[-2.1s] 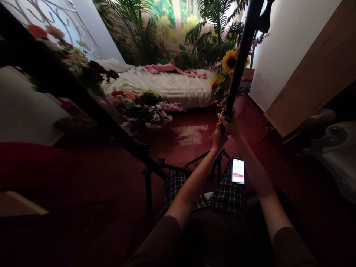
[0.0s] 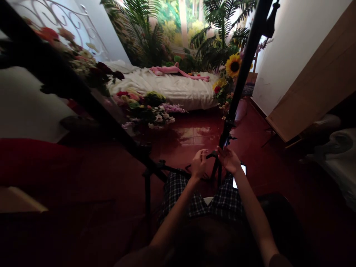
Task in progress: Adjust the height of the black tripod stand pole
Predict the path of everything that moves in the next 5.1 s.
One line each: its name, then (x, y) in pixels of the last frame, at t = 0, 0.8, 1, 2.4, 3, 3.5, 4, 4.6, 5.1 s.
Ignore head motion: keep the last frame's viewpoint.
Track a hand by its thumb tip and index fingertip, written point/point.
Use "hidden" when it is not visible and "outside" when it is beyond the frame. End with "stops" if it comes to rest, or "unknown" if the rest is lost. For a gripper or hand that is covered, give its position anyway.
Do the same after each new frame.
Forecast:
black tripod stand pole: (92, 106) (80, 89) (77, 84) (65, 82) (67, 81) (56, 84) (69, 85) (58, 85) (58, 85)
right hand: (226, 148)/(223, 147) (162, 153)/(159, 153) (151, 145)/(149, 146) (51, 86)/(7, 35) (113, 141)/(104, 122) (142, 149)/(128, 131) (158, 153)/(150, 143) (146, 143)/(155, 152) (153, 144)/(157, 153)

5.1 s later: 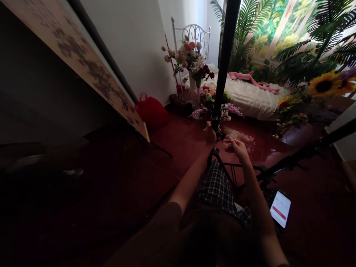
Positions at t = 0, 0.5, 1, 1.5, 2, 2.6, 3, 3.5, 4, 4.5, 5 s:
black tripod stand pole: (320, 145) (320, 145) (320, 145) (348, 122) (346, 126) (343, 127) (345, 123) (349, 124) (355, 117) outside outside
black tripod stand pole: (221, 83) (227, 88) (253, 112) stops
left hand: (205, 121)/(218, 128) (209, 133)/(214, 132) (257, 162)/(258, 156) (298, 156)/(294, 151) (299, 157)/(293, 155) (297, 155)/(292, 155) (296, 155)/(292, 154) (294, 154)/(294, 152) (295, 157)/(293, 153) (299, 158)/(294, 156) (299, 158)/(293, 157)
right hand: (228, 135)/(225, 143) (283, 162)/(277, 162) (295, 169)/(289, 169) (308, 172)/(295, 171) (309, 170)/(295, 169) (305, 161)/(294, 168) (302, 170)/(300, 168) (290, 149)/(300, 148) unknown

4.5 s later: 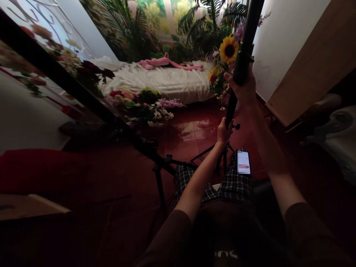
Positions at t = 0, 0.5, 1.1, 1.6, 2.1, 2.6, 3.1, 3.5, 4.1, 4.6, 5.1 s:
right hand: (246, 71)/(237, 73) (238, 132)/(237, 123) (239, 126)/(236, 124) (237, 122)/(238, 124) (236, 129)/(236, 125) (240, 144)/(237, 142) unknown

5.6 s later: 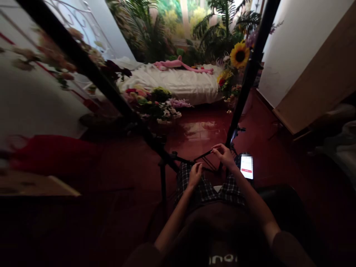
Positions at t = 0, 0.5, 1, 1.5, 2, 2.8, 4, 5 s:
black tripod stand pole: (114, 96) (114, 96) (83, 73) (76, 77) (84, 82) (81, 83) (66, 84) (130, 101)
left hand: (201, 162)/(202, 162) (141, 135)/(145, 133) (153, 130)/(151, 131) (150, 130)/(151, 131) (128, 100)/(129, 99) (123, 88)/(116, 86) (141, 122)/(131, 115) (236, 121)/(236, 125)
right hand: (213, 149)/(213, 149) (168, 131)/(167, 143) (161, 137)/(159, 141) (164, 143)/(158, 134) (174, 153)/(160, 142) (163, 141)/(165, 135) (199, 142)/(197, 144) (248, 133)/(241, 138)

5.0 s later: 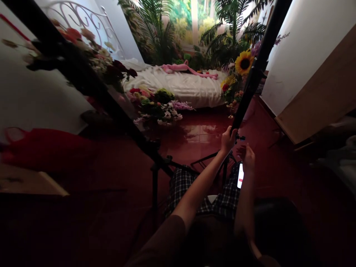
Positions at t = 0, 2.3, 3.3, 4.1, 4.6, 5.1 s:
black tripod stand pole: (251, 88) (249, 89) (253, 90) (255, 89) (211, 119) (211, 119)
black tripod stand pole: (100, 94) (100, 94) (100, 94) (100, 94) (100, 94) (61, 85)
left hand: (236, 128)/(236, 132) (236, 133)/(233, 126) (238, 131)/(234, 129) (231, 141)/(231, 136) unknown
right hand: (247, 142)/(241, 146) (226, 122)/(224, 117) (242, 134)/(244, 127) (240, 135)/(240, 133) (219, 156)/(220, 157) (183, 159)/(183, 161)

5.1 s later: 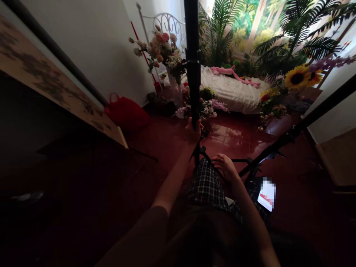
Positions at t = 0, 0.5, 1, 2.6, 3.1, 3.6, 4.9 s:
right hand: (218, 154)/(218, 155) (205, 130)/(208, 129) (204, 132)/(202, 133) (192, 121)/(197, 110) (206, 143)/(203, 134) (206, 138)/(203, 131) (261, 152)/(257, 150)

